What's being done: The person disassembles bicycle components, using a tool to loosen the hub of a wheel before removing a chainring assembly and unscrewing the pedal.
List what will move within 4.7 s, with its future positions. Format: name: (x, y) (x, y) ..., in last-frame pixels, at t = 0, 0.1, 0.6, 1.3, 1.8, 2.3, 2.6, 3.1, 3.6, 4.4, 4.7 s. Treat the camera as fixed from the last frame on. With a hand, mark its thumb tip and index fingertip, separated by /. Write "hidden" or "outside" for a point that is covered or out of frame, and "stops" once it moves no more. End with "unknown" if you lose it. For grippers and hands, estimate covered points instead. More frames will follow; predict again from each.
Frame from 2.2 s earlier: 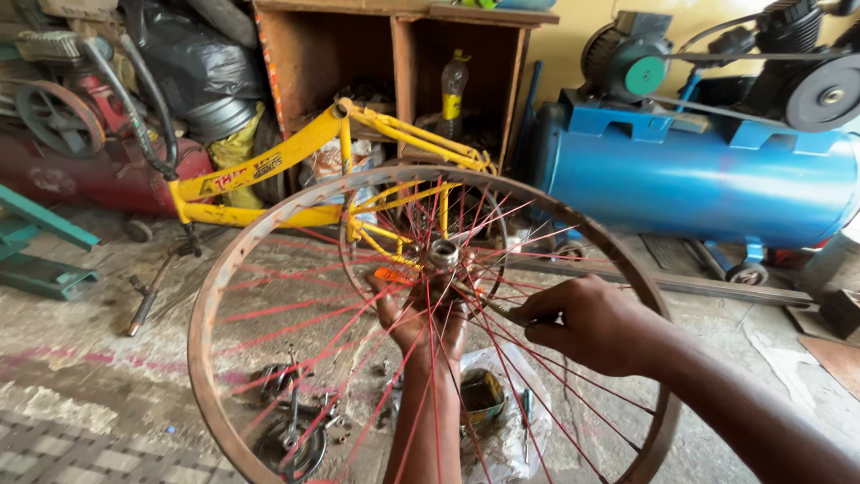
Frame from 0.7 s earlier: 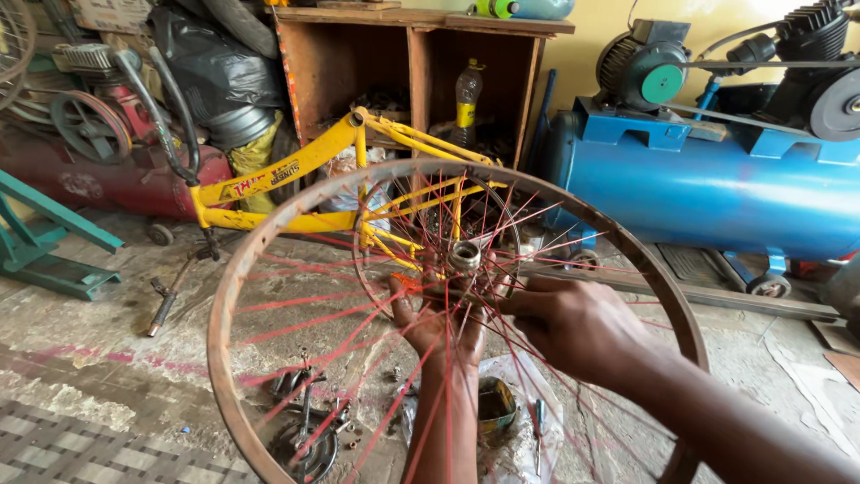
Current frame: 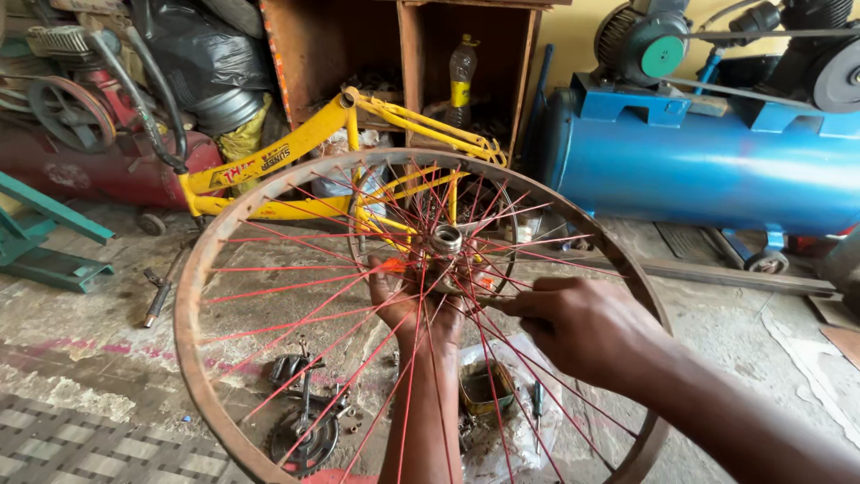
rusty bicycle wheel with red spokes: (442, 265) (453, 266) (445, 264) (439, 260) (424, 265) (430, 260) (435, 261) (427, 266) (421, 270) (430, 255) (435, 266)
greasy toothbrush: (481, 297) (482, 296) (484, 302) (484, 280) (475, 308) (467, 302) (465, 296) (451, 302) (465, 306) (563, 269) (511, 288)
left hand: (373, 266)/(424, 239) (380, 262)/(426, 243) (365, 262)/(415, 235) (361, 265)/(408, 238) (361, 267)/(404, 238) (360, 265)/(406, 237) (364, 263)/(411, 247) (378, 256)/(417, 241) (366, 264)/(407, 241) (348, 270)/(373, 243) (364, 269)/(405, 257)
right hand: (513, 319)/(495, 309) (523, 317)/(486, 301) (525, 329)/(490, 308) (518, 314)/(488, 280) (513, 329)/(477, 315) (508, 317)/(480, 310) (512, 312)/(488, 305) (490, 321)/(469, 313) (526, 319)/(493, 320) (608, 298)/(597, 277) (531, 300)/(520, 280)

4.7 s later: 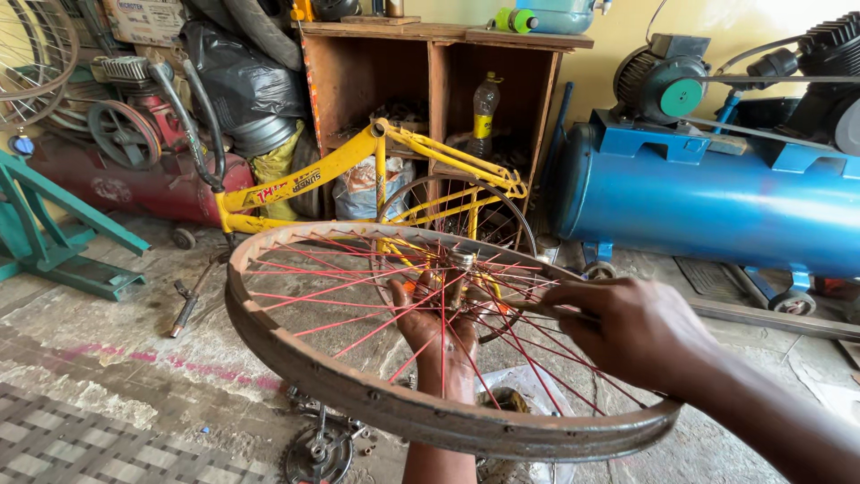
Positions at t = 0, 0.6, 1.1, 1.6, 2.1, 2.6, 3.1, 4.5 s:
greasy toothbrush: (531, 307) (495, 311) (499, 301) (506, 317) (503, 302) (504, 305) (517, 308) (585, 287)
left hand: (389, 285)/(427, 275) (384, 281)/(424, 269) (395, 284)/(439, 269) (396, 282)/(443, 264) (389, 281)/(435, 262) (394, 284)/(441, 268) (379, 295)/(425, 270) (382, 282)/(421, 259)
right hand: (550, 319)/(539, 299) (519, 318)/(499, 312) (524, 305)/(505, 293) (531, 325)/(512, 317) (530, 310)/(521, 306) (527, 309)/(511, 302) (542, 320)/(526, 304) (620, 311)/(602, 289)

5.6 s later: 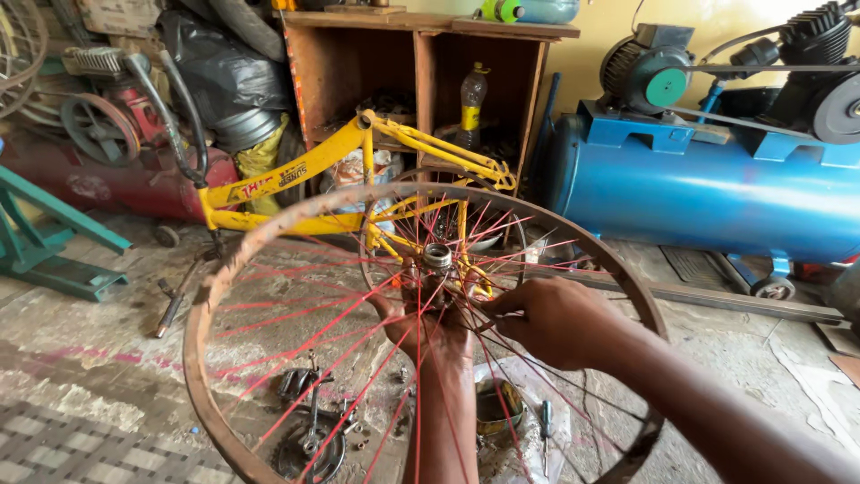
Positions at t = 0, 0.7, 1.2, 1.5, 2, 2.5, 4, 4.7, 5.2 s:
rusty bicycle wheel with red spokes: (435, 281) (423, 285) (435, 271) (442, 274) (457, 280) (445, 283) (462, 281) (454, 282) (454, 280)
greasy toothbrush: (477, 309) (461, 308) (562, 292) (551, 296) (491, 302) (492, 317) (500, 288) (524, 298) (514, 307)
left hand: (372, 299)/(407, 259) (379, 288)/(417, 255) (374, 283)/(416, 251) (368, 298)/(429, 253) (373, 293)/(428, 250) (379, 297)/(427, 253) (386, 304)/(438, 254) (371, 309)/(424, 254) (374, 307)/(431, 256)
right hand: (493, 328)/(475, 309) (476, 324)/(462, 309) (607, 323)/(582, 294) (606, 318)/(590, 296) (502, 320)/(490, 310) (510, 331)/(495, 317) (510, 300)/(506, 300) (559, 315)/(537, 295) (551, 312)/(539, 314)

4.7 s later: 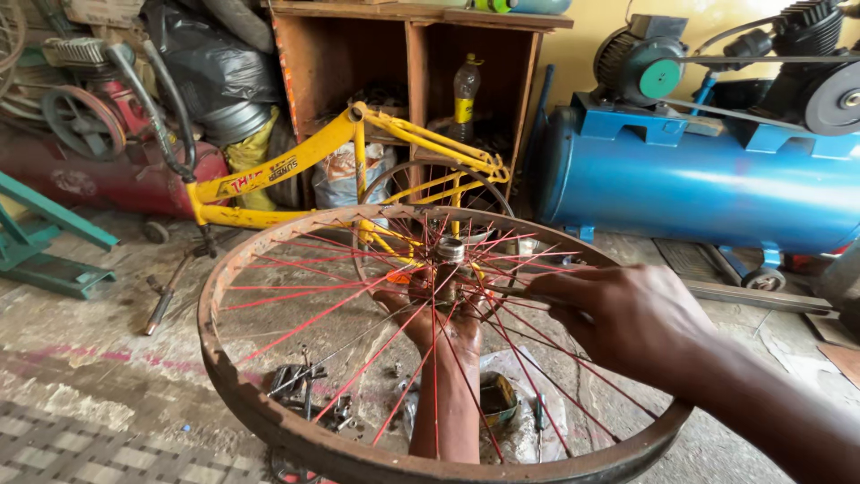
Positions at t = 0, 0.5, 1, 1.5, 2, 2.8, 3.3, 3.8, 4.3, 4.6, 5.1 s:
rusty bicycle wheel with red spokes: (446, 277) (446, 275) (448, 280) (445, 281) (443, 278) (453, 274) (454, 276) (457, 277) (465, 281) (449, 286) (441, 301)
greasy toothbrush: (517, 293) (507, 302) (502, 287) (516, 316) (552, 301) (504, 284) (503, 304) (502, 292) (501, 304) (488, 310) (596, 311)
left hand: (362, 305)/(416, 249) (365, 303)/(423, 251) (370, 299)/(431, 249) (366, 295)/(429, 252) (367, 295)/(434, 256) (383, 283)/(425, 257) (378, 283)/(427, 250) (381, 291)/(433, 260) (384, 298)/(435, 256) (376, 307)/(421, 254) (376, 308)/(415, 277)
right hand: (552, 310)/(530, 289) (544, 306)/(532, 309) (526, 292)/(504, 287) (547, 329)/(529, 311) (576, 305)/(565, 290) (532, 288)/(508, 280) (527, 307)/(507, 296) (523, 298)/(503, 294) (517, 320)/(501, 303) (511, 332)/(494, 311) (621, 329)/(619, 324)

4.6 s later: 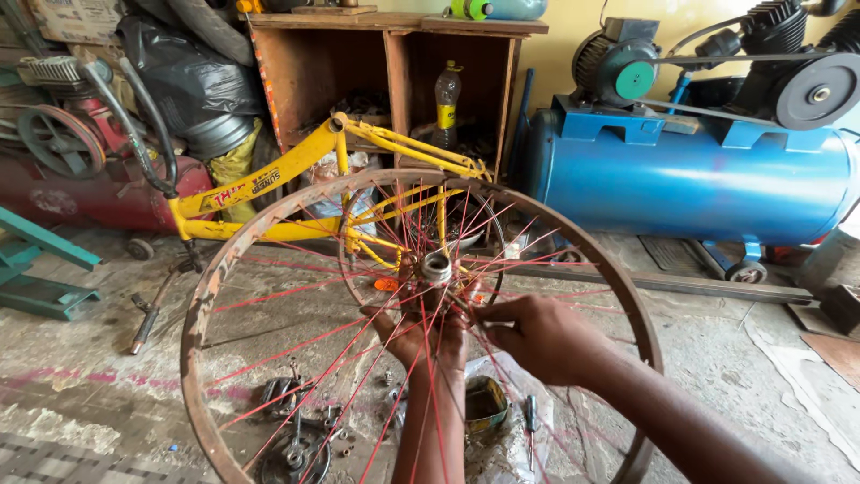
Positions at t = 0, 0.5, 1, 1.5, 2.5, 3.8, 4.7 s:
rusty bicycle wheel with red spokes: (433, 289) (426, 304) (422, 328) (419, 331) (464, 301) (575, 238) (578, 233)
greasy toothbrush: (470, 312) (581, 309) (531, 361) (496, 392) (502, 245) (642, 194) (645, 190)
left hand: (359, 313)/(404, 258) (360, 313)/(399, 281) (351, 331)/(379, 306) (353, 331)/(371, 315) (417, 278)/(429, 256) (450, 299)/(452, 296) (485, 297)/(485, 280)
right hand: (493, 333)/(477, 313) (605, 327)/(604, 322) (540, 365)/(544, 363) (498, 413)/(497, 410) (506, 277)/(494, 279) (613, 222)/(604, 232) (611, 222)/(599, 227)

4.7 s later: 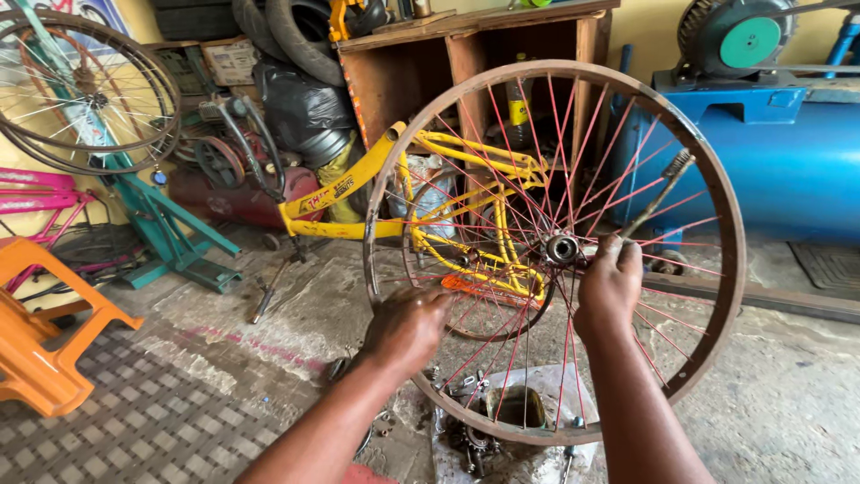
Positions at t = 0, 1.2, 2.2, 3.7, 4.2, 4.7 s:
rusty bicycle wheel with red spokes: (559, 250) (445, 272) (450, 286) (424, 263) (412, 264) (431, 256)
greasy toothbrush: (654, 202) (499, 221) (487, 278) (458, 275) (473, 279) (428, 274)
left hand: (443, 309)/(451, 293) (422, 282)/(457, 289) (429, 295)/(449, 308) (399, 277)/(435, 283) (391, 278)/(440, 286) (403, 278)/(450, 276)
right hand: (612, 237)/(601, 242) (498, 264)/(494, 262) (505, 285)/(511, 276) (468, 300)/(478, 307) (490, 307)/(497, 309) (440, 307)/(444, 287)

